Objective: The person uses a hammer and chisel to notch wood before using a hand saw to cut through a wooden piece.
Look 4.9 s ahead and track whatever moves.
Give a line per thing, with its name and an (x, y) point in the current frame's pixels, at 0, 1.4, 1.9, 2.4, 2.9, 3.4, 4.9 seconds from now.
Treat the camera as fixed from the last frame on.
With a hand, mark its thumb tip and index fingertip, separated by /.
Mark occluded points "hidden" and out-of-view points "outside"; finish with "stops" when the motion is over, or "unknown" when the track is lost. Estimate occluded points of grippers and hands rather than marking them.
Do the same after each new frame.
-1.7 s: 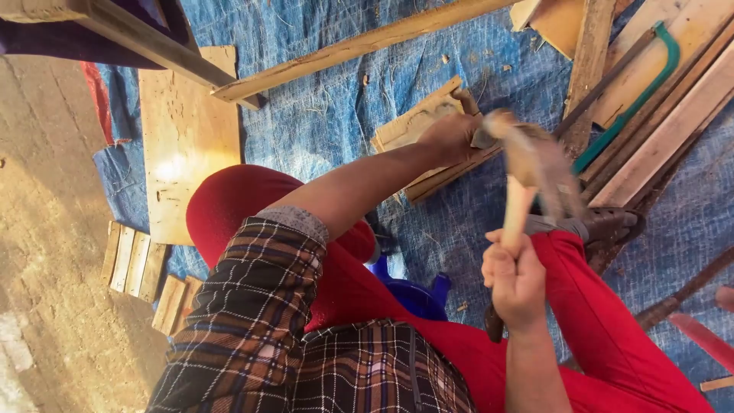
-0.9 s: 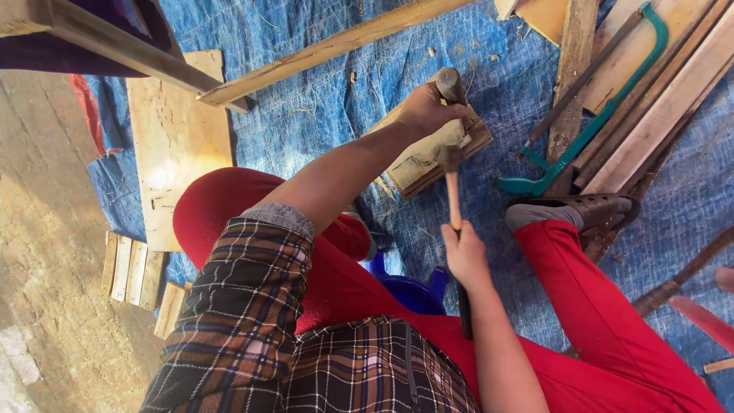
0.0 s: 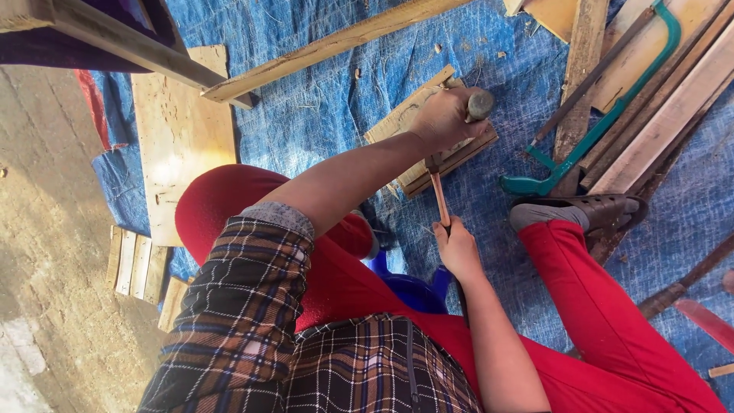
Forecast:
claw hammer: (446, 224) (533, 237) (534, 201) (529, 205) (521, 206) (455, 235) (459, 249)
wooden-handled chisel: (476, 108) (481, 113) (488, 122) (486, 124) (482, 126) (458, 81) (477, 122)
small notched wooden board: (420, 128) (420, 128) (420, 128) (420, 128) (420, 128) (430, 146) (407, 118)
left hand: (488, 122)/(484, 108) (494, 129)/(480, 122) (491, 137)/(491, 121) (492, 137)/(486, 117) (490, 143)/(481, 125) (472, 101)/(465, 90) (484, 139)/(491, 113)
right hand: (440, 223)/(444, 224) (507, 269)/(507, 263) (524, 237)/(519, 228) (520, 239)/(502, 240) (509, 240)/(492, 241) (445, 238)/(443, 244) (443, 256)/(447, 258)

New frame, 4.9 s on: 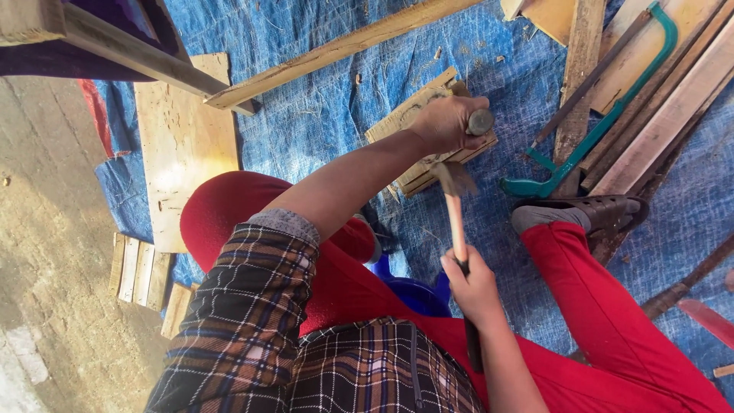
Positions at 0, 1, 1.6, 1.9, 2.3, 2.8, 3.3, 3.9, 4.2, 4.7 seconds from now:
claw hammer: (461, 250) (519, 217) (539, 226) (525, 222) (519, 223) (518, 220) (576, 242) (580, 254) (524, 224) (451, 273)
wooden-handled chisel: (476, 124) (488, 135) (482, 112) (478, 108) (475, 104) (474, 113) (479, 127) (476, 119) (474, 79) (455, 78)
small notched wooden board: (413, 122) (413, 122) (413, 122) (413, 122) (413, 122) (413, 122) (413, 122) (400, 108) (389, 101) (380, 96)
left hand: (484, 141)/(489, 115) (493, 146)/(482, 142) (488, 129)/(479, 116) (487, 130)/(477, 113) (483, 123)/(478, 104) (481, 130)/(479, 111) (482, 142)/(482, 130) (482, 135)/(472, 131) (484, 92)/(468, 100) (461, 94)/(450, 91)
right hand: (445, 257)/(448, 259) (514, 252)/(502, 245) (536, 253)/(503, 247) (525, 249)/(494, 245) (519, 246)/(490, 244) (516, 244)/(490, 243) (540, 285)/(520, 257) (543, 295)/(523, 265) (516, 250)/(496, 246) (443, 268)/(447, 250)

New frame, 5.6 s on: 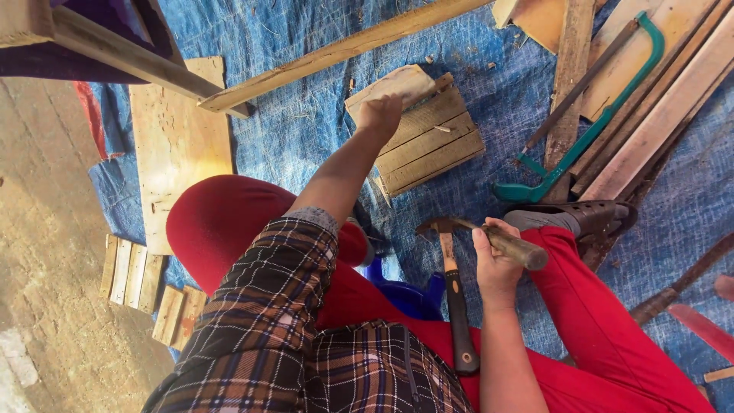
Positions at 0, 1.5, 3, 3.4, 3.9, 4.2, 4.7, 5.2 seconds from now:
wooden-handled chisel: (510, 245) (512, 215) (512, 174) (508, 170) (502, 165) (504, 166) (501, 162) (497, 159)
small notched wooden board: (390, 94) (418, 143) (407, 135) stops
left hand: (394, 109)/(392, 107) (437, 188)/(448, 141) (439, 160)/(438, 161) (430, 179)/(447, 156) (432, 175)/(447, 157) (434, 175)/(448, 156) (435, 173)/(449, 156) (445, 164)/(442, 162)
right hand: (476, 229)/(490, 220) (496, 204)/(508, 194) (516, 177)/(543, 173) (504, 169)/(531, 163) (501, 164)/(526, 157) (501, 165)/(525, 160) (500, 162)/(524, 157) (488, 157)/(511, 149)

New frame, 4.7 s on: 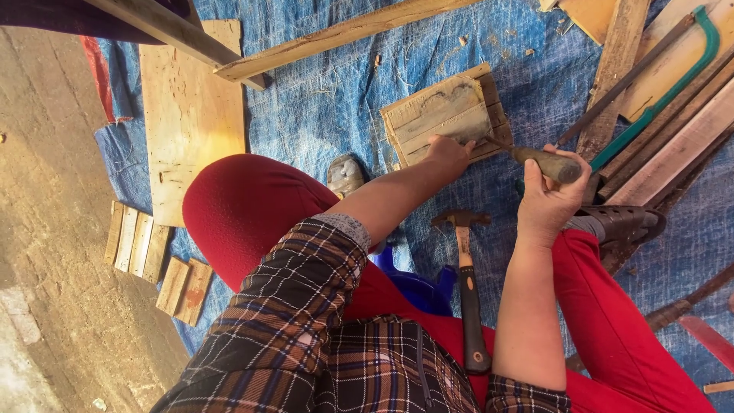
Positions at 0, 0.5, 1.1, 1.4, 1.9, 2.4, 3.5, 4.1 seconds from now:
claw hammer: (467, 281) (467, 281) (467, 281) (467, 281) (654, 276) (569, 229) (524, 259) (467, 275)
wooden-handled chisel: (534, 158) (532, 154) (523, 141) (524, 133) (527, 146) (524, 142) (510, 120) (499, 84)
left hand: (454, 162)/(470, 145) (467, 154)/(463, 152) (519, 157)/(525, 138) (521, 153)/(522, 134) (520, 157)/(524, 144) (519, 156)/(518, 139) (512, 142)/(508, 131) (511, 114)/(492, 108)
right hand: (533, 158)/(561, 154) (521, 152)/(549, 145) (493, 180)/(531, 169) (454, 256)/(465, 252) (638, 279)/(639, 227) (542, 235)/(544, 219) (513, 246)/(501, 240) (456, 250)/(470, 233)

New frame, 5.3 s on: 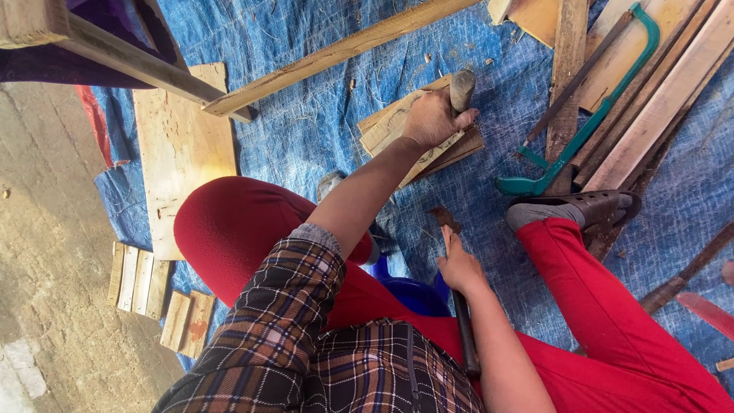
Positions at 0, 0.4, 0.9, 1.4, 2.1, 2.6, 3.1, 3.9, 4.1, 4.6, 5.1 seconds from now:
wooden-handled chisel: (461, 94) (463, 98) (464, 100) (467, 104) (471, 128) (473, 131) (474, 138) (469, 92) (466, 86) (469, 99) (465, 102)
left hand: (476, 115)/(454, 111) (478, 119)/(456, 115) (479, 121)/(459, 115) (480, 124)/(461, 117) (478, 145)/(475, 128) (477, 144)/(477, 134) (476, 153)/(476, 140) (481, 119)/(468, 111) (478, 112)/(465, 103) (479, 124)/(467, 114) (475, 128)/(464, 118)

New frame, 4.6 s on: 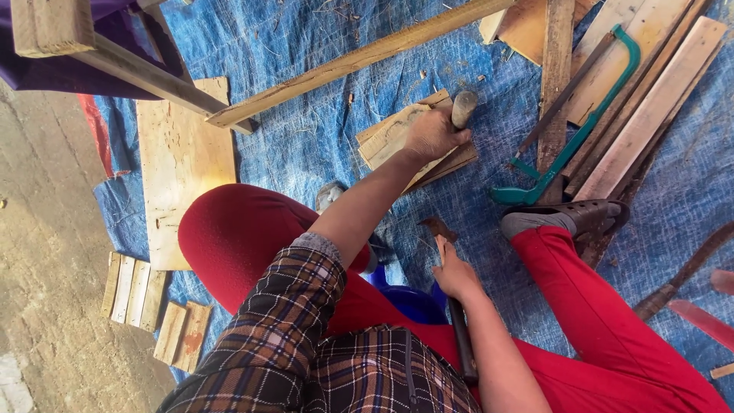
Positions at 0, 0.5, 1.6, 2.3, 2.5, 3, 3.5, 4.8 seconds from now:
claw hammer: (453, 289) (452, 289) (452, 291) (493, 243) (537, 231) (520, 220) (503, 221) (455, 271)
wooden-handled chisel: (461, 111) (458, 114) (458, 115) (465, 141) (469, 144) (470, 144) (469, 146) (442, 92)
left hand: (471, 134)/(459, 126) (467, 139)/(457, 129) (465, 141)/(456, 130) (468, 158)/(469, 140) (471, 156)/(471, 148) (470, 158)/(471, 147) (467, 164)/(462, 147) (453, 120)/(439, 113)
right hand: (436, 266)/(449, 246) (435, 266)/(449, 245) (434, 269)/(448, 246) (486, 235)/(496, 208) (534, 242)/(538, 207) (520, 247)/(534, 196) (500, 232)/(479, 252) (442, 255)/(460, 234)

